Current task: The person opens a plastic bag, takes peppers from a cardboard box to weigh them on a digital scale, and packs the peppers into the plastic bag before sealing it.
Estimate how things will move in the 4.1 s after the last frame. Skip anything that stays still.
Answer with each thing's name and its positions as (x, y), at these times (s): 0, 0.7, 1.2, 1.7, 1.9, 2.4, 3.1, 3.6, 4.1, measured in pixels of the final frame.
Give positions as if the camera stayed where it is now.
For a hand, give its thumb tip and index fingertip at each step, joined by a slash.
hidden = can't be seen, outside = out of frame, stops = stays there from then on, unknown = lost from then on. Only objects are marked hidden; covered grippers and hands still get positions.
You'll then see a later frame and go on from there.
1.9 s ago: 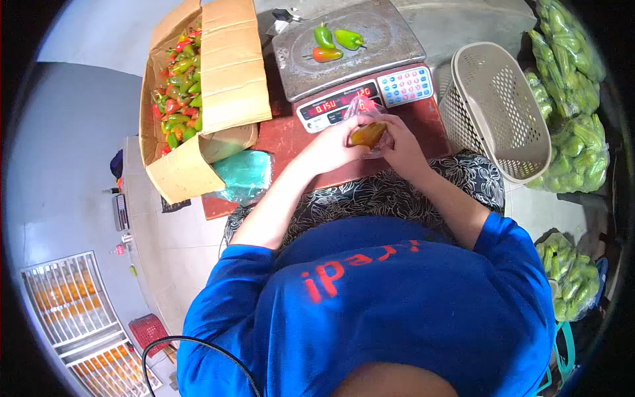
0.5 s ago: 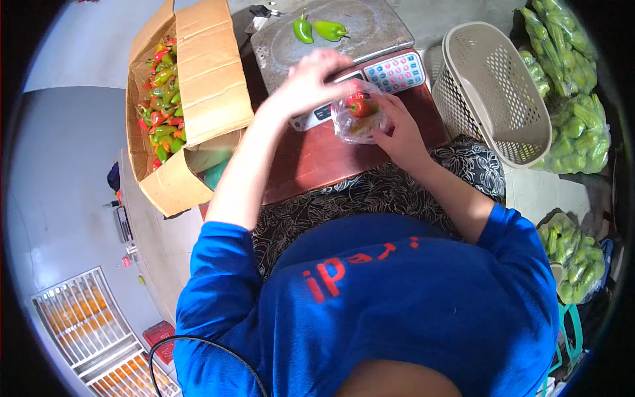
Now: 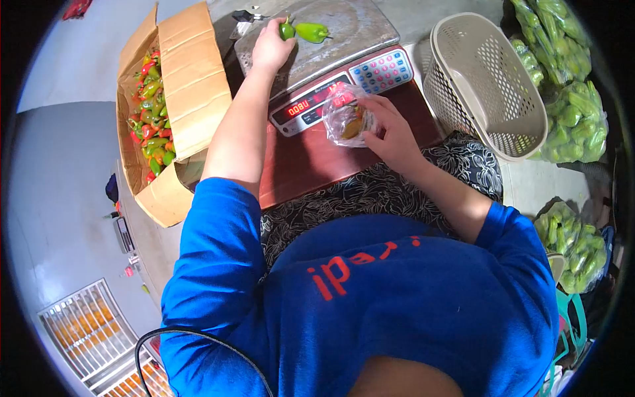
clear plastic bag: (348, 116) (355, 124) (359, 123) (350, 145) (347, 149) (310, 261) (291, 270) (321, 306) (310, 354)
green pepper: (287, 31) (354, 129) (356, 137) (358, 145) (359, 148) hidden hidden hidden hidden
green pepper: (312, 32) (320, 33) (360, 101) (350, 135) (343, 148) hidden hidden hidden hidden
left hand: (293, 38)/(281, 19) (313, 42)/(319, 19) (361, 118)/(357, 100) (359, 142)/(350, 124) (326, 132)/(324, 125) (281, 244)/(280, 201) (283, 246)/(267, 217) (331, 330)/(332, 309) (129, 326)/(106, 290)
right hand: (370, 135)/(362, 101) (372, 129)/(364, 95) (377, 123)/(372, 90) (364, 146)/(340, 126) (373, 149)/(352, 140) (326, 241)/(308, 230) (334, 268)/(326, 200) (280, 258)/(270, 228) (293, 319)/(310, 311)

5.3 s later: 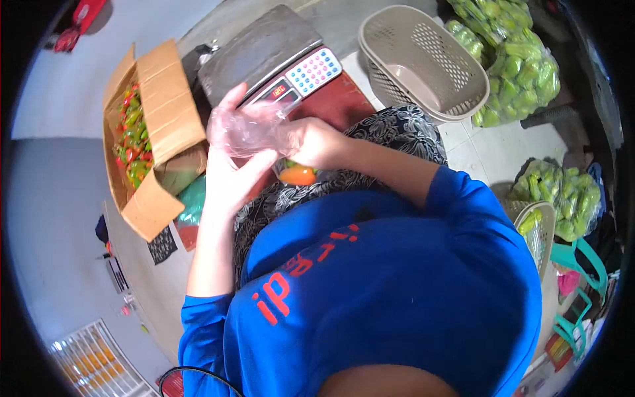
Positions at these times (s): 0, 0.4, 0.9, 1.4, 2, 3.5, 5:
clear plastic bag: (283, 149) (324, 110) (375, 95) (341, 124) (273, 244) (256, 283) (95, 215)
red-orange pepper: (297, 176) (308, 163) (323, 147) (338, 132) (275, 261) (256, 291) hidden
left hand: (275, 152)/(244, 91) (339, 106)/(335, 81) (372, 89)/(356, 65) (223, 38)/(230, 18) (199, 204)/(197, 174) (200, 271)/(189, 246) (109, 228)/(83, 226)
right hand: (275, 153)/(267, 152) (303, 133)/(302, 129) (326, 102)/(318, 107) (313, 121)/(311, 135) (255, 220)/(278, 228) (263, 274)/(292, 262) (80, 198)/(96, 168)

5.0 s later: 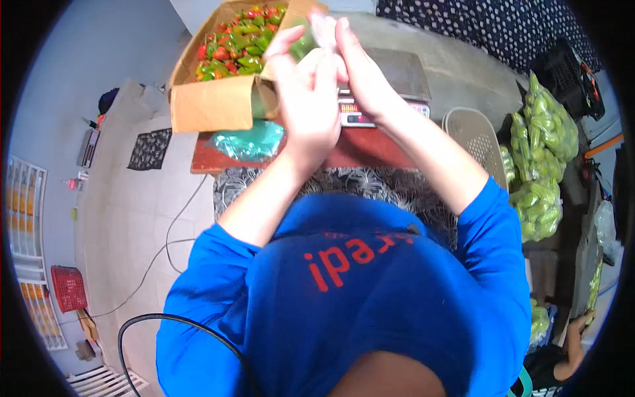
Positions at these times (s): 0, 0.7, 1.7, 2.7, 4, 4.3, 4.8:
clear plastic bag: (306, 40) (338, 81) (278, 9) (356, 117) (371, 167) (345, 120) (330, 132)
red-orange pepper: hidden (313, 81) outside hidden (387, 176) (368, 163) (344, 149)
left hand: (331, 61)/(300, 30) (303, 71)/(285, 61) outside (320, 93)/(310, 85) (369, 151)/(366, 143) (343, 129)/(339, 121) (325, 137)/(321, 128)
right hand: (343, 21)/(315, 21) (424, 11)/(329, 21) (370, 48)/outside (389, 124)/(358, 99) (379, 152)/(382, 151) (352, 141)/(346, 130) (336, 153)/(335, 142)

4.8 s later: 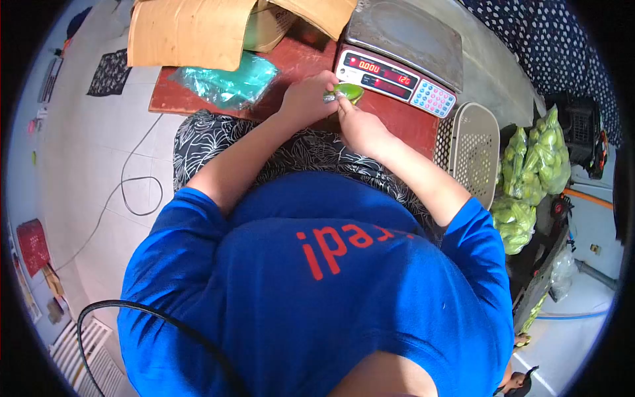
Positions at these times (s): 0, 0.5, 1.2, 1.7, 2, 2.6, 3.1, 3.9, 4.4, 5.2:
clear plastic bag: (343, 94) (336, 94) (332, 103) (329, 105) (331, 106) (332, 113) (338, 117) (334, 127) (341, 97) (461, 155)
red-orange pepper: (362, 129) (336, 101) (336, 111) (333, 112) (334, 113) (334, 118) (338, 120) (333, 128) (394, 133) (466, 145)
left hand: (336, 101)/(333, 87) (316, 92)/(315, 82) (323, 93)/(321, 88) (324, 92)/(327, 87) (326, 89)/(328, 84) (336, 93)/(334, 83) (338, 101)/(339, 90) (337, 103)/(340, 89) (354, 119)/(357, 106) (292, 141)/(296, 129)
right hand: (343, 122)/(344, 107) (323, 138)/(314, 118) (335, 88)/(335, 80) (337, 86)/(335, 83) (336, 87)/(334, 83) (338, 95)/(340, 91) (341, 102)/(338, 98) (335, 114)/(336, 105) (351, 118)/(346, 106) (484, 161)/(473, 150)

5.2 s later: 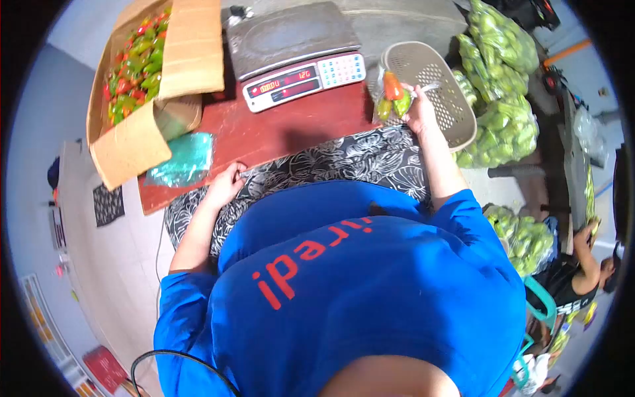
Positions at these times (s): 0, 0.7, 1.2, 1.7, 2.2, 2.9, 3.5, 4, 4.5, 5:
clear plastic bag: hidden hidden hidden hidden (205, 147) (253, 139) (291, 120) (277, 115) (255, 92) (255, 100)
left hand: (243, 181)/(242, 170) (239, 166)/(241, 160) (191, 163)/(190, 159) (212, 164)/(205, 156) (210, 161)/(210, 156) (252, 115)/(252, 104) (235, 115)/(249, 101) (225, 122)/(213, 97) (174, 114)/(171, 101) (174, 115)/(150, 102)
right hand: (417, 86)/(400, 85) (418, 77)/(410, 82) (336, 170)/(333, 164) (334, 162)/(332, 157) (335, 164)/(333, 159) (296, 140)/(291, 111) (331, 96)/(328, 101) (352, 104)/(343, 81) (373, 64)/(374, 72) (361, 75)/(361, 83)

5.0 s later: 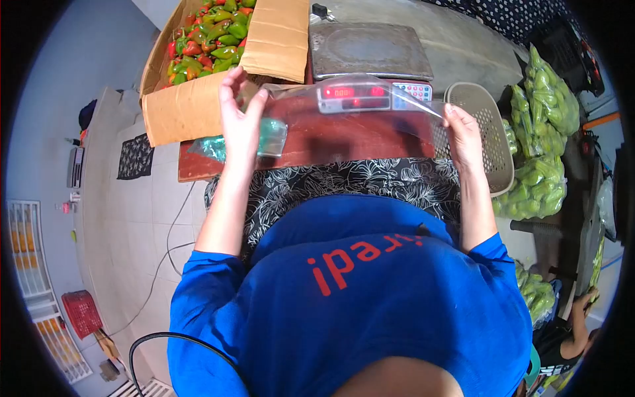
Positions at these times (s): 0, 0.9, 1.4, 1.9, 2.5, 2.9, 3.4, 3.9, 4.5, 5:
clear plastic bag: (352, 104) (376, 164) (375, 160) (374, 161) (373, 164) (375, 162) (374, 161) (365, 162) (365, 162) (355, 139)
left hand: (266, 92)/(242, 70) (367, 162)/(370, 131) (370, 161)/(369, 127) (366, 159)/(365, 127) (365, 158)/(365, 129) (369, 164)/(369, 133) (374, 175)/(371, 134) (359, 149)/(353, 124) (361, 155)/(358, 125) (320, 117)/(327, 101)
right hand: (444, 111)/(442, 118) (376, 139)/(370, 154) (377, 129)/(373, 140) (382, 134)/(377, 148) (373, 137)/(372, 153) (368, 147)/(375, 166) (363, 152)/(367, 170) (366, 149)/(363, 156) (369, 145)/(370, 164) (382, 135)/(390, 138)

